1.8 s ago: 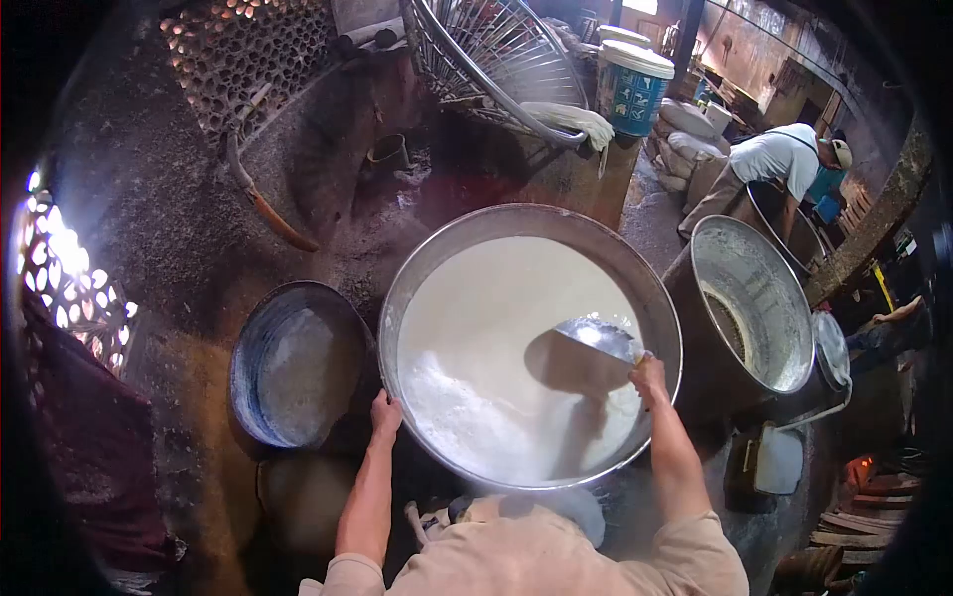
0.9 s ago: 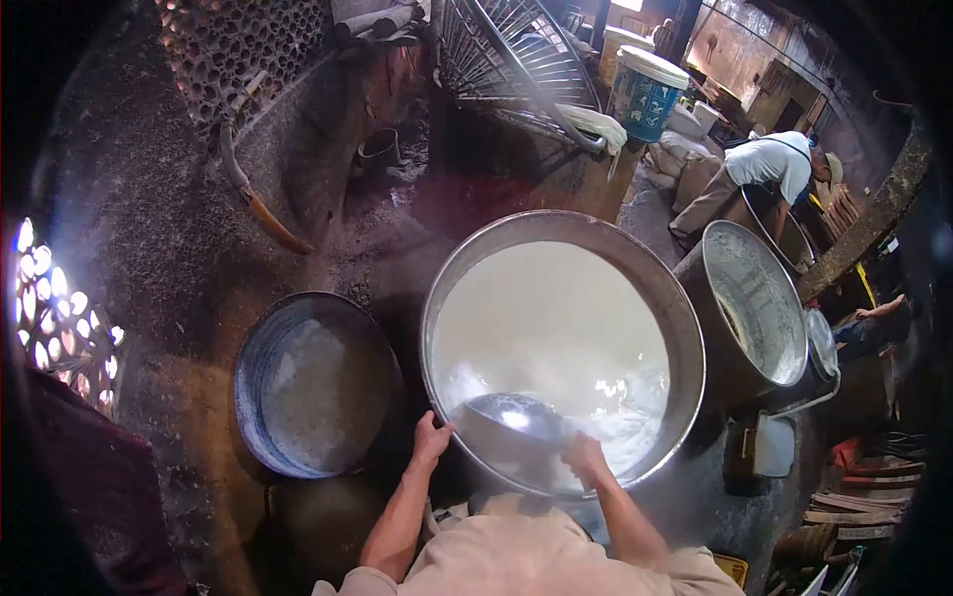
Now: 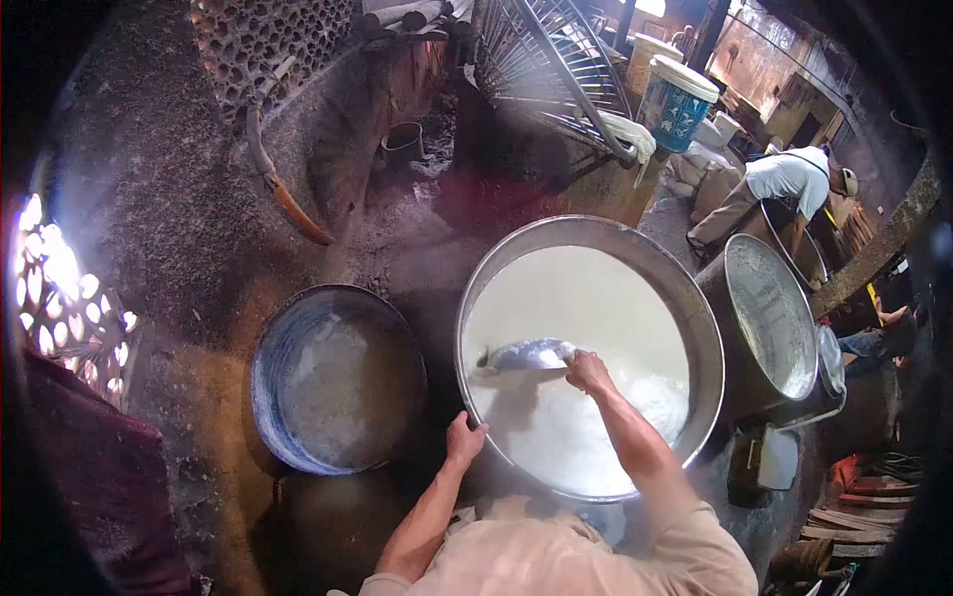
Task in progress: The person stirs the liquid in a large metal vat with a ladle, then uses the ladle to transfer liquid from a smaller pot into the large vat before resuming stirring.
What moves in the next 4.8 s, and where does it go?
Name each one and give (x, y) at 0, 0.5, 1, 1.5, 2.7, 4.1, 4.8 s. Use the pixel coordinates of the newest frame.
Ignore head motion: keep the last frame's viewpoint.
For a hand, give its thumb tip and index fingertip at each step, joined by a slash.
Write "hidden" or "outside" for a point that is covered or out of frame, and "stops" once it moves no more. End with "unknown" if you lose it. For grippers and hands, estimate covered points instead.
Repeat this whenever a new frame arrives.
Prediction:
metal ladle: (530, 356) (593, 418) (678, 420) (656, 362) (530, 397) (631, 437) (665, 351)
right hand: (572, 364)/(574, 361) (627, 431)/(620, 421) (726, 434)/(722, 423) (687, 389)/(688, 381) (590, 440)/(592, 430) (666, 446)/(665, 439) (697, 380)/(699, 371)

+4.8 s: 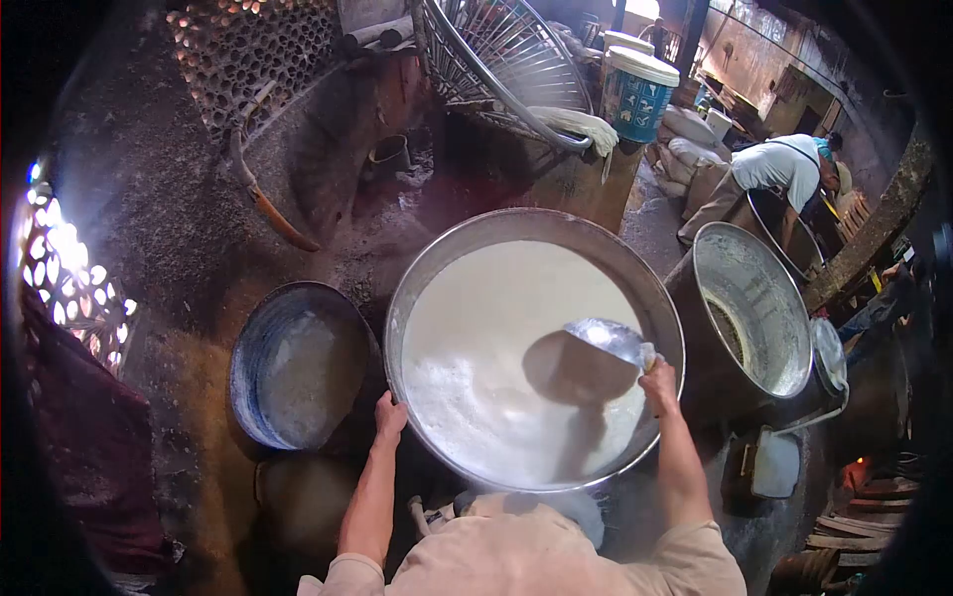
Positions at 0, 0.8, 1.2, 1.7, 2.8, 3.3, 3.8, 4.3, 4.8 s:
metal ladle: (608, 340) (494, 406) (450, 398) (450, 312) (583, 430) (616, 337) (550, 381) (477, 412) (444, 359)
right hand: (646, 371)/(649, 362) (535, 439)/(539, 430) (502, 443)/(509, 434) (495, 332)/(498, 320) (631, 441)/(632, 431) (664, 376)/(664, 359) (589, 411)/(592, 406) (521, 446)/(526, 440) (500, 402)/(506, 387)

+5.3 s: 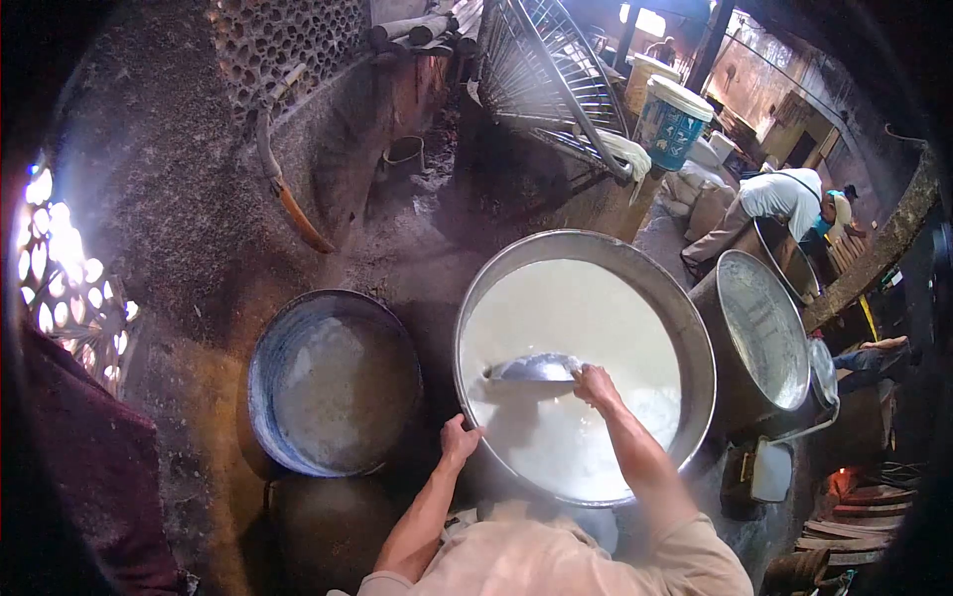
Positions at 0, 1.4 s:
metal ladle: (533, 370) (663, 359)
right hand: (578, 378)/(581, 377) (698, 393)/(699, 382)

